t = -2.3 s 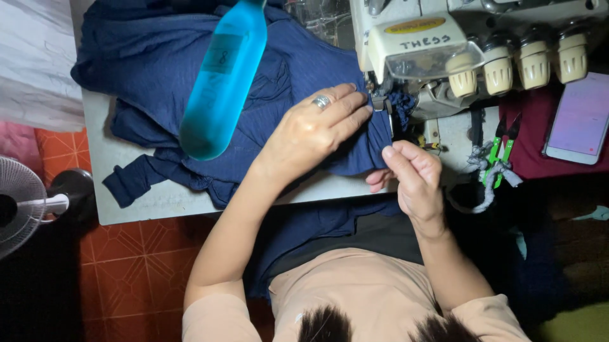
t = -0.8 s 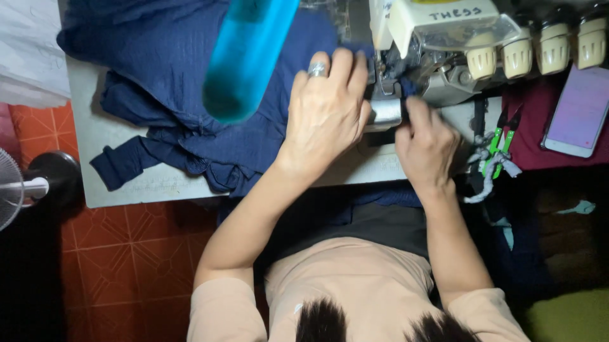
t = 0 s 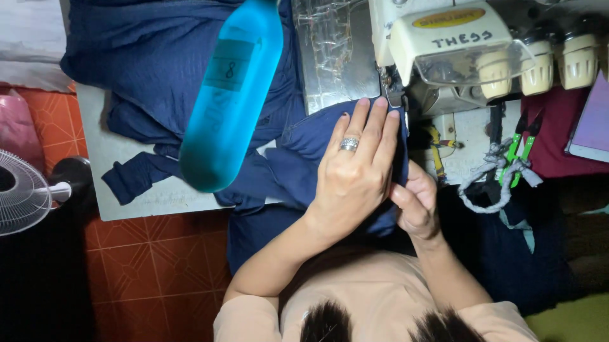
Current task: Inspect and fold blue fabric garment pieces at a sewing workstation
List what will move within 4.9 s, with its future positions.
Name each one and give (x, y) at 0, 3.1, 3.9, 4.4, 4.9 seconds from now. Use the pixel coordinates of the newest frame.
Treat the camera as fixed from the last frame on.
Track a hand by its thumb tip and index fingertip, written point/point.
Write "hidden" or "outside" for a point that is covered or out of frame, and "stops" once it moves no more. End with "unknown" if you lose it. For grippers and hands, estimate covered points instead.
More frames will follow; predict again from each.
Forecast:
navy blue garment with ties: (300, 157) (323, 148) (308, 155) (307, 149) (313, 127)
left hand: (382, 150)/(394, 115) (398, 308)/(411, 267) (316, 269)/(357, 231) (228, 282)/(246, 201) (361, 200)/(332, 180)
right hand: (387, 186)/(376, 157) (396, 313)/(392, 309) (421, 262)/(405, 269) (438, 280)/(425, 253) outside/(596, 271)

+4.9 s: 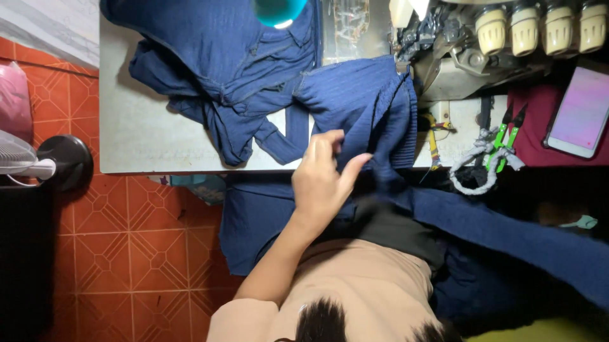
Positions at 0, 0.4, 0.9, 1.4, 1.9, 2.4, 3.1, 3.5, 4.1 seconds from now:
navy blue garment with ties: (324, 100) (315, 101) (330, 106) (338, 113) (331, 100) (324, 107) (323, 114) (316, 114) (319, 131)
left hand: (365, 156)/(341, 136) (332, 153)/(331, 145) (356, 180)/(363, 176) outside (364, 178)/(351, 148) (294, 152)/(293, 158) (407, 225)/(402, 214) (292, 206)/(305, 194) (279, 255)/(268, 245)
right hand: (580, 269)/(567, 256) (397, 202)/(415, 196) (343, 136)/(336, 120) (337, 169)/(328, 163) (336, 215)/(320, 211) (366, 138)/(383, 138) (318, 212)/(318, 211) (328, 242)/(325, 243) (351, 229)/(358, 233)

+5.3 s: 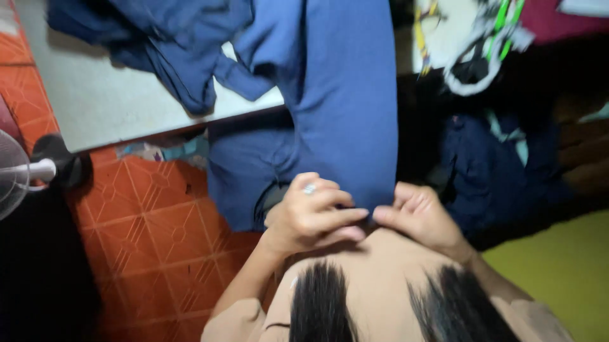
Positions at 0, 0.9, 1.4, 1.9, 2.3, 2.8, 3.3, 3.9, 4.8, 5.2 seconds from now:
navy blue garment with ties: (319, 81) (292, 41) (273, 8) (250, 8) outside outside outside (241, 4) (262, 35) (278, 43)
left hand: (357, 220)/(358, 206) (277, 133)/(268, 117) (264, 63)/(244, 26) outside outside outside outside (344, 15)/outside (231, 31)/(224, 2) (255, 23)/(255, 0)
right hand: (365, 213)/(371, 215) (363, 190)/(364, 198) (357, 154)/(351, 137) (362, 87)/(363, 57) (364, 33)/(362, 2) outside (333, 49)/(328, 40) (351, 99)/(351, 113) (347, 106)/(346, 107) (347, 132)/(347, 118)

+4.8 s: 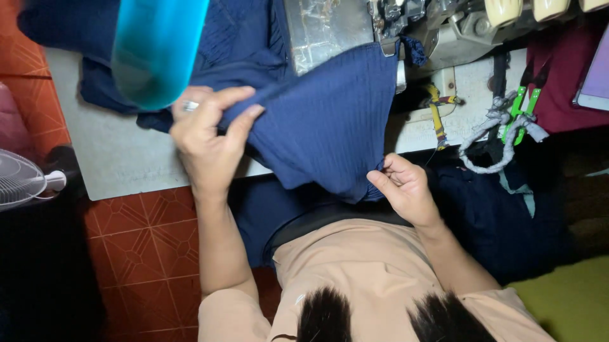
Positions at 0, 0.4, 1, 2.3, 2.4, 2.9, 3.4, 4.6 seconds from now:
navy blue garment with ties: (290, 109) (302, 101) (292, 101) (285, 94) (284, 94) (264, 86) (241, 96) (227, 103)
left hand: (262, 111)/(259, 93) (288, 111)/(290, 95) (384, 181)/(384, 180) (408, 183)/(415, 178) (406, 183)/(414, 178) (383, 127)/(387, 90) (352, 154)/(338, 156) (317, 80)/(314, 38)
right hand: (369, 171)/(368, 172) (366, 191)/(366, 177) (430, 188)/(426, 171) (427, 171)/(413, 170) (427, 173)/(413, 171) (395, 143)/(392, 139) (364, 174)/(360, 172) (364, 162)/(361, 162)

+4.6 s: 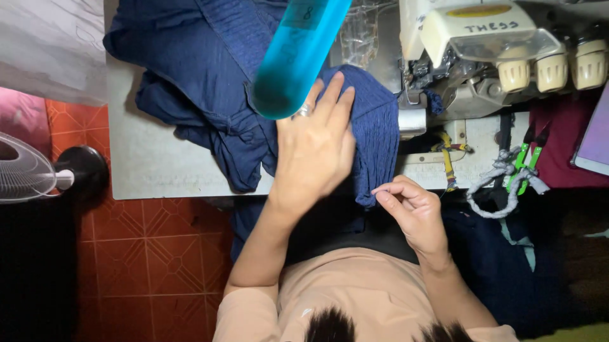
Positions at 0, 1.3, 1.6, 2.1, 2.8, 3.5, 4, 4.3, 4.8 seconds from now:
navy blue garment with ties: (266, 128) (280, 133) (302, 134) (282, 133) (267, 122) (267, 117) (267, 117) (261, 114) (289, 112)
left hand: (350, 119)/(352, 86) (360, 174)/(346, 164) (304, 131)/(299, 137) (357, 106)/(361, 84) (380, 162)/(370, 129) (362, 119)/(352, 124) (355, 101)/(348, 104) (356, 101)/(353, 95) (373, 111)/(381, 103)
right hand: (379, 195)/(375, 194) (376, 160)/(378, 162) (381, 157)/(386, 161) (381, 157)/(383, 159) (381, 143)/(381, 147) (392, 98)/(396, 113) (391, 95)/(397, 110) (394, 109)/(382, 105) (400, 123)/(390, 106)

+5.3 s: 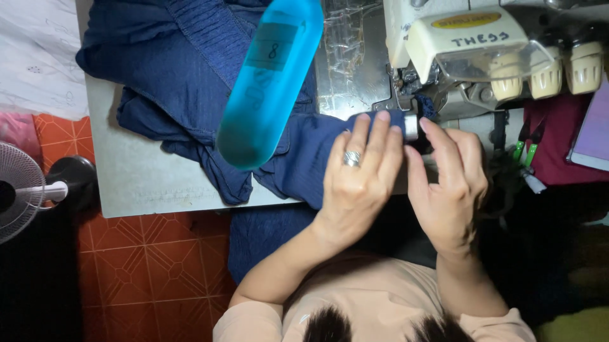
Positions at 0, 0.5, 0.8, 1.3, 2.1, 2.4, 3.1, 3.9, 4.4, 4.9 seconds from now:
navy blue garment with ties: (290, 138) (293, 130) (296, 125) (294, 130) (302, 134) (303, 136) (301, 138) (295, 141) (302, 138) (304, 138)
left hand: (391, 146)/(394, 127) (401, 140)/(419, 114) (382, 165)/(409, 142) (364, 167)/(382, 153) (394, 206)/(404, 196) (398, 211)/(403, 203) (407, 196)/(395, 192) (372, 197)/(356, 188) (385, 219)/(377, 221) (401, 215)/(388, 200)
right hand: (414, 144)/(422, 123) (407, 154)/(415, 163) (403, 174)/(401, 173) (405, 178)/(400, 172) (394, 208)/(398, 195) (392, 214)/(397, 200) (398, 210)/(399, 197) (410, 195)/(403, 197) stops

